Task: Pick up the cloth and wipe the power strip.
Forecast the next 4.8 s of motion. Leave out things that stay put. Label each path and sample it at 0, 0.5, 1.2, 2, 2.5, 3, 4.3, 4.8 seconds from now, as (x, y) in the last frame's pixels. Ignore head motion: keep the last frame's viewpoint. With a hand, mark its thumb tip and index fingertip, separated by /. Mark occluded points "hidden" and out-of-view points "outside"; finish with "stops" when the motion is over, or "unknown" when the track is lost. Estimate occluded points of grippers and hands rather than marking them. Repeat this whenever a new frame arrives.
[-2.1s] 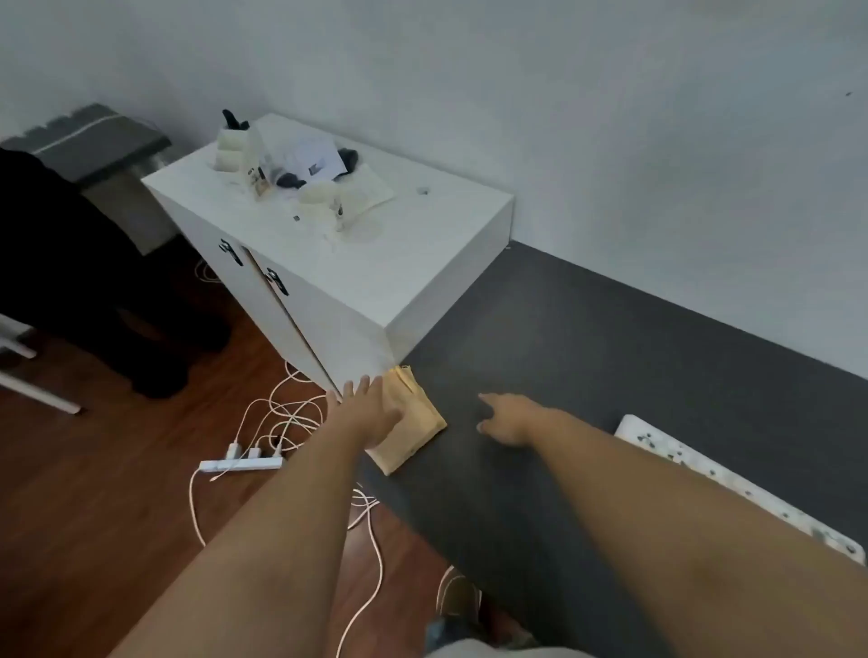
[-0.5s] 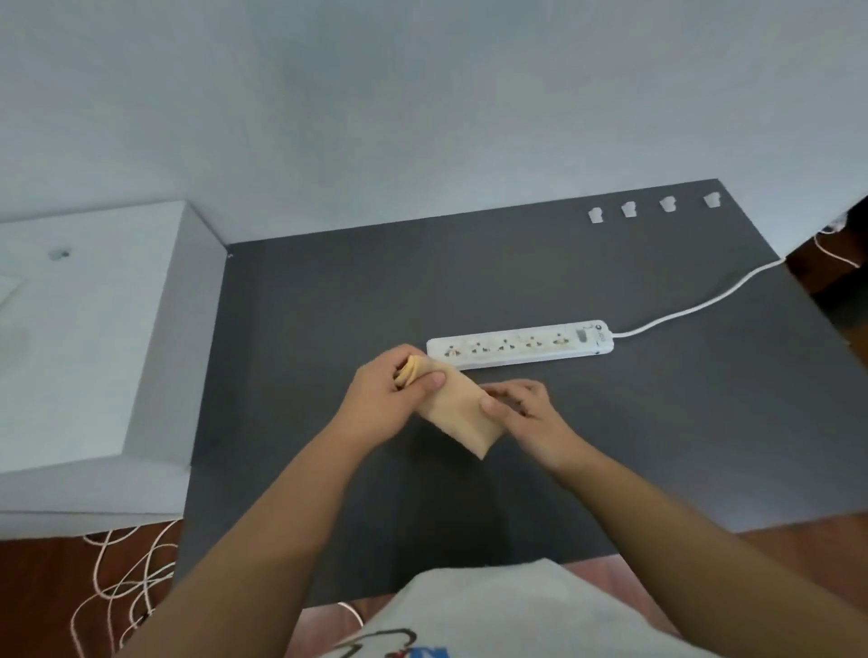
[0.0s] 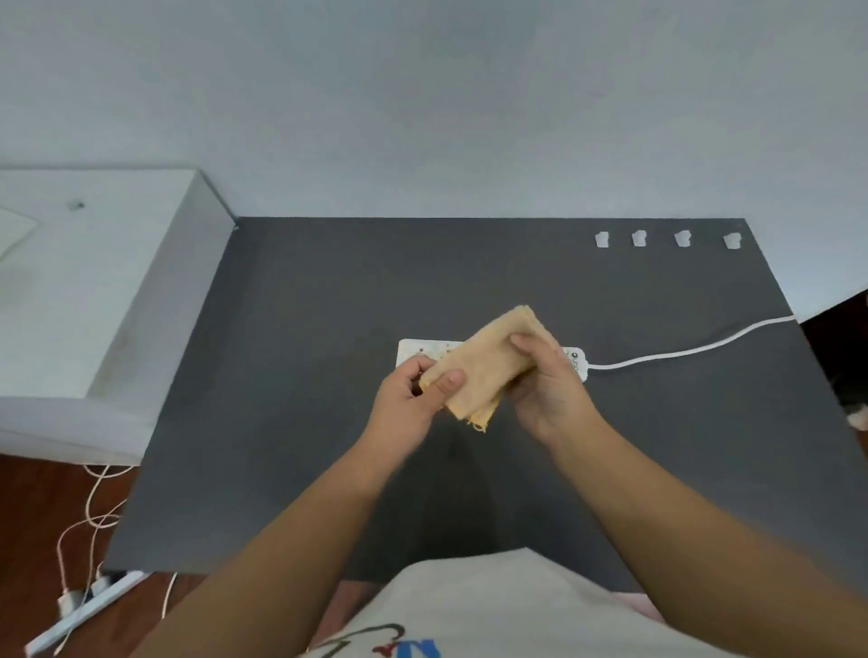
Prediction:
yellow cloth: (488, 364) (462, 350) (439, 358) (460, 347) (424, 374) (421, 345) (489, 341) (517, 345)
left hand: (463, 374)/(451, 383) (408, 387)/(403, 369) (405, 373)/(395, 322) (403, 373)/(402, 330) (404, 373)/(403, 332) (404, 372)/(404, 332) (429, 321)/(422, 297) (457, 328)/(465, 317)
right hand: (507, 338)/(511, 326) (444, 324)/(431, 319) (421, 333)/(406, 334) (456, 329)/(440, 322) (430, 375)/(418, 368) (428, 345)/(414, 338) (496, 345)/(487, 331) (525, 347)/(517, 336)

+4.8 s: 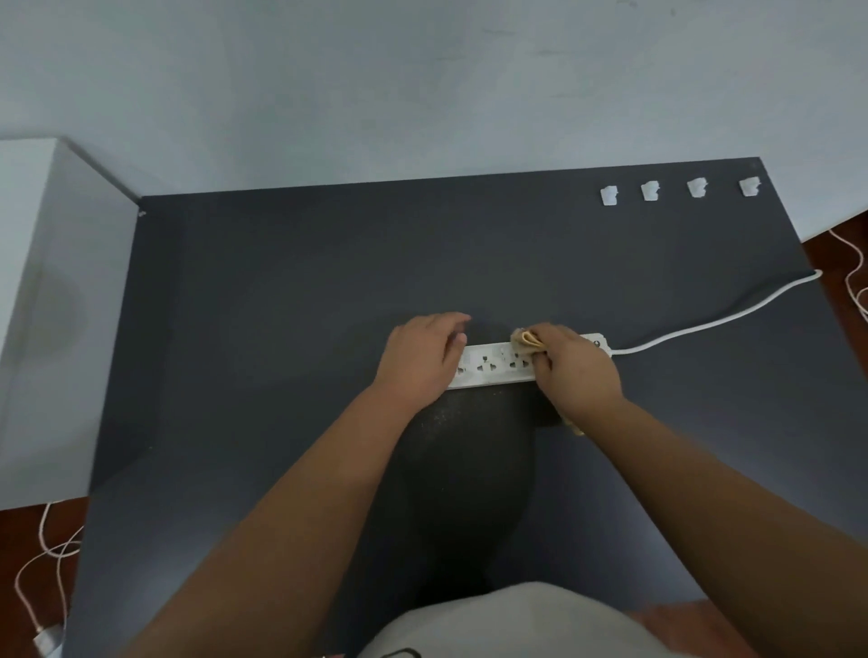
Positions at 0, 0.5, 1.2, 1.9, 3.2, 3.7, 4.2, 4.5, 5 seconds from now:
yellow cloth: (530, 343) (521, 346) (522, 386) (478, 373) (556, 339) (546, 365) (538, 371) (572, 357) (597, 369)
left hand: (459, 333)/(465, 315) (441, 377)/(444, 334) (429, 377)/(433, 342) (430, 377)/(434, 343) (474, 376)/(477, 339) stops
right hand: (541, 348)/(529, 333) (533, 352)/(521, 337) (533, 396)/(519, 374) (489, 385)/(478, 365) (572, 348)/(553, 330) (559, 377)/(542, 352) (550, 380)/(537, 363) (581, 360)/(571, 348) (603, 348)/(585, 330)

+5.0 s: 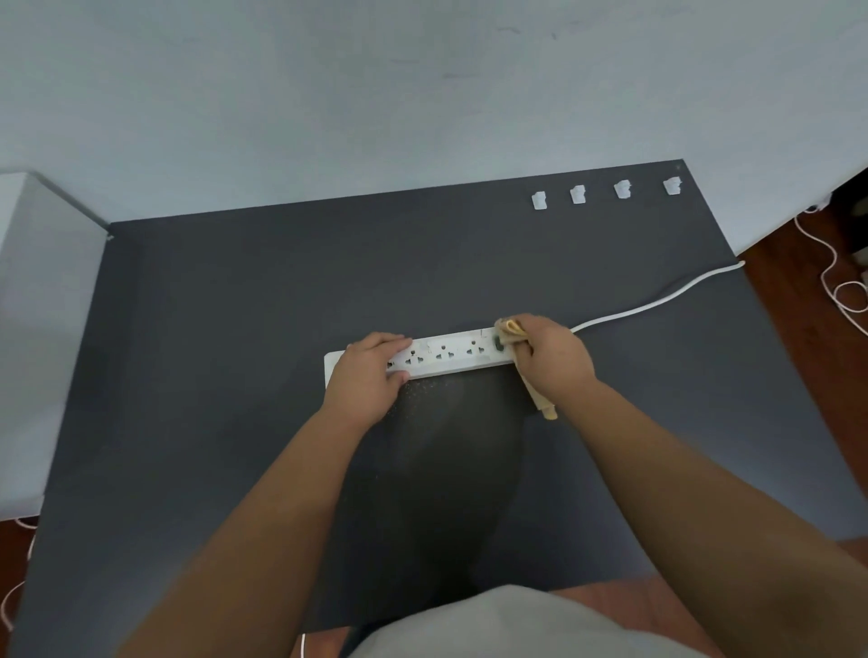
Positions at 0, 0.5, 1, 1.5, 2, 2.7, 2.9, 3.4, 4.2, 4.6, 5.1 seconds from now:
yellow cloth: (521, 358) (518, 360) (527, 382) (537, 358) (544, 363) (521, 356) (459, 388) (453, 400) (391, 380) (410, 383) (375, 388)
left hand: (405, 373)/(409, 339) (403, 371)/(407, 338) (405, 371)/(407, 338) (404, 371)/(408, 338) (404, 371)/(407, 338) (404, 370)/(407, 336) (403, 370)/(406, 337) (401, 370)/(407, 338) (326, 402)/(321, 347) (313, 402)/(319, 347) (323, 401)/(322, 346)
right hand: (524, 338)/(509, 322) (528, 357)/(519, 358) (516, 358)/(507, 360) (540, 330)/(523, 317) (547, 339)/(527, 320) (527, 340)/(518, 333) (462, 381)/(455, 373) (452, 377)/(451, 377) (396, 380)/(392, 367) (407, 359)/(407, 359) (371, 363)/(368, 358)

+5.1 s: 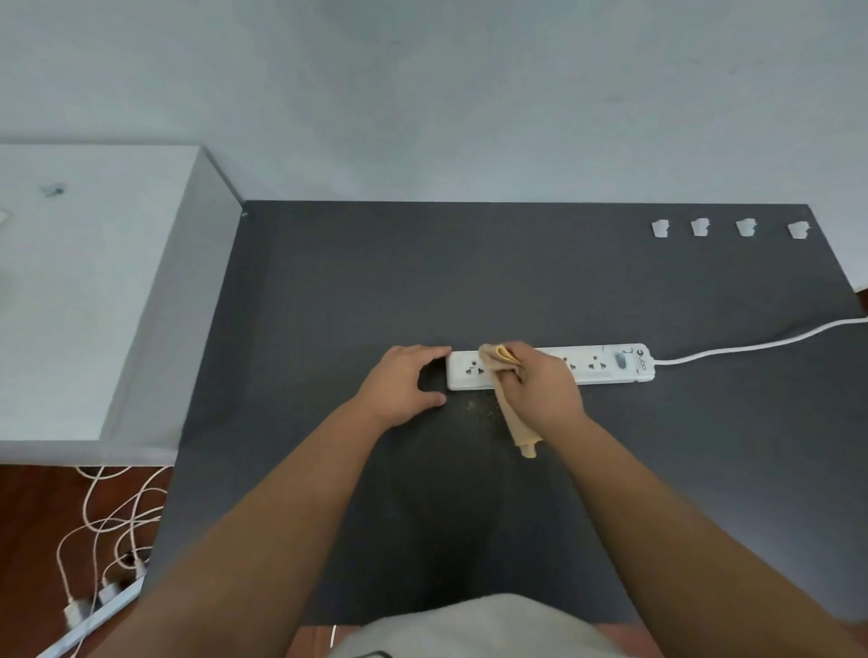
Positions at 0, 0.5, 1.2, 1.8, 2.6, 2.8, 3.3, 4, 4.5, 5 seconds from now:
yellow cloth: (506, 392) (475, 394) (598, 383) (587, 368) (679, 395) (705, 389) (737, 374) (831, 361) (768, 363) (867, 343)
white power strip with cable: (551, 366) (548, 365) (549, 366) (548, 367) (555, 368) (554, 366) (564, 364) (572, 363) stops
left hand: (446, 397)/(447, 344) (447, 386)/(428, 331) (484, 390)/(487, 339) (480, 390)/(488, 346) (645, 380)/(646, 338) (653, 374)/(646, 335) (651, 374)/(647, 338) (648, 374)/(648, 338) (712, 348)/(707, 343) (709, 349)/(707, 348)
right hand: (505, 367)/(500, 362) (475, 377)/(460, 368) (610, 368)/(604, 358) (595, 369)/(578, 351) (682, 370)/(679, 368) (707, 361)/(702, 358) (741, 350)/(740, 353) (840, 338)/(836, 335) (769, 340)/(771, 346) outside

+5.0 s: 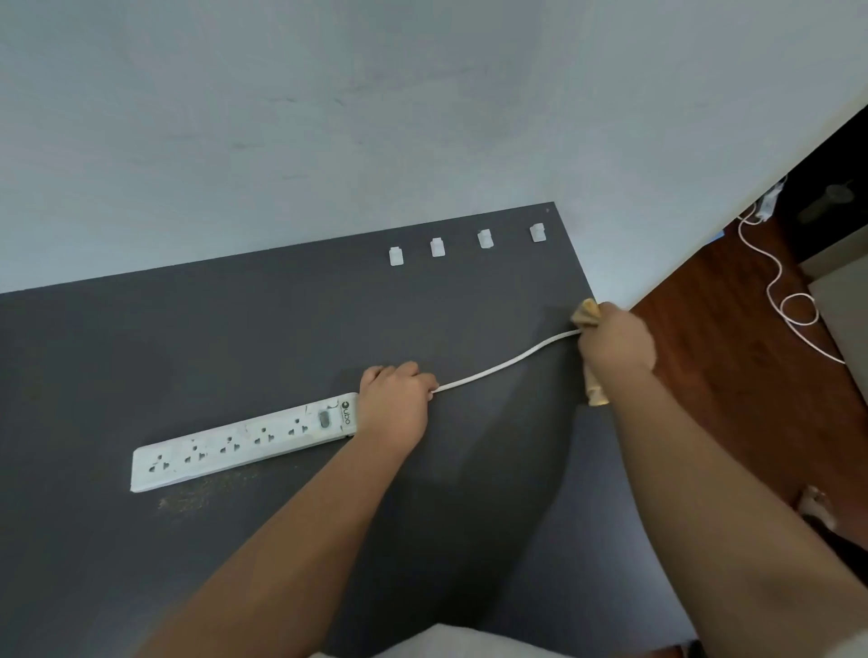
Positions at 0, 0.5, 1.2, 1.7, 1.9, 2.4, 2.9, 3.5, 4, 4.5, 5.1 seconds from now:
yellow cloth: (589, 347) (534, 371) (469, 377) (476, 378) (500, 380) (452, 385) (415, 415) (312, 426) (248, 472) (171, 488) (102, 484)
white power strip with cable: (250, 440) (245, 440) (244, 441) (244, 441) (244, 441) (244, 440) (254, 437) (271, 428) (267, 431) (277, 427) (265, 430)
left hand: (425, 386)/(433, 383) (425, 386)/(434, 380) (426, 388)/(432, 383) (425, 388)/(432, 383) (424, 388)/(433, 382) (421, 389)/(428, 389) (324, 448)/(311, 399) (200, 478)/(191, 429) (147, 491)/(151, 438) (133, 492)/(126, 434) (124, 494)/(67, 416)
right hand: (600, 336)/(594, 327) (537, 353)/(535, 348) (483, 380)/(475, 366) (493, 379)/(482, 365) (510, 374)/(502, 363) (469, 393)/(463, 378) (426, 400)/(425, 391) (347, 427)/(336, 403) (277, 457)/(276, 446) (198, 451)/(189, 437) (123, 456)/(128, 444)

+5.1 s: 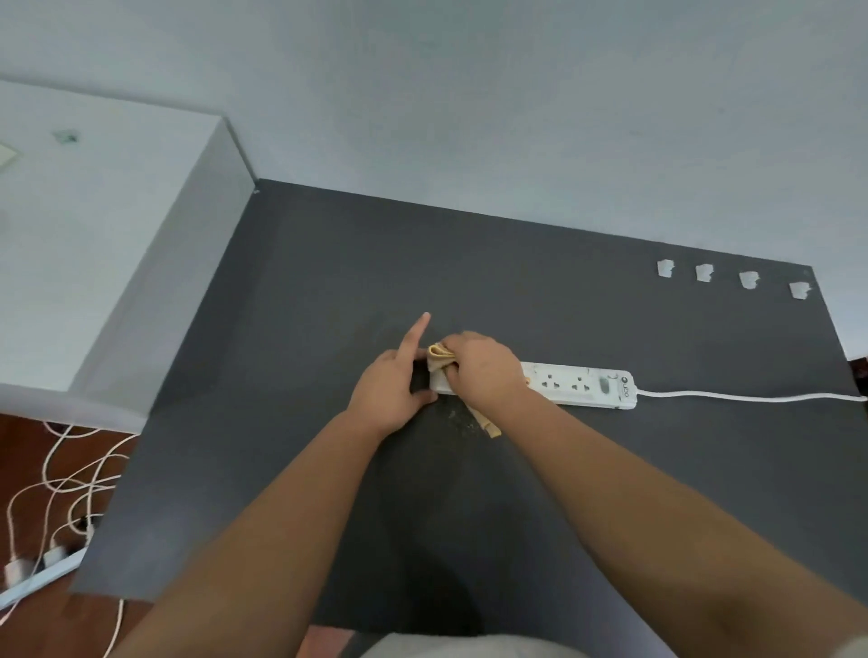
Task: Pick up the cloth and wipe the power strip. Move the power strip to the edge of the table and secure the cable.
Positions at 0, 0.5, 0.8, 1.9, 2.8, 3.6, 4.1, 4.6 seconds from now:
yellow cloth: (454, 380) (512, 402) (521, 401) (306, 448) (242, 493) (222, 468) (222, 468) hidden
white power strip with cable: (533, 383) (533, 382) (538, 385) (538, 385) (538, 385) (532, 383) (527, 378) (534, 265)
left hand: (435, 395)/(424, 312) (441, 393)/(425, 315) (511, 387)/(498, 374) (264, 434)/(245, 398) (252, 506)/(224, 449) (461, 403)/(468, 346) (458, 387)/(466, 339) (454, 272)/(459, 231)
right hand: (451, 362)/(444, 354) (496, 369)/(499, 376) (528, 367)/(511, 362) (338, 419)/(334, 410) (274, 503)/(261, 450) (634, 430)/(638, 390) (692, 398)/(689, 385) (697, 289)/(692, 288)

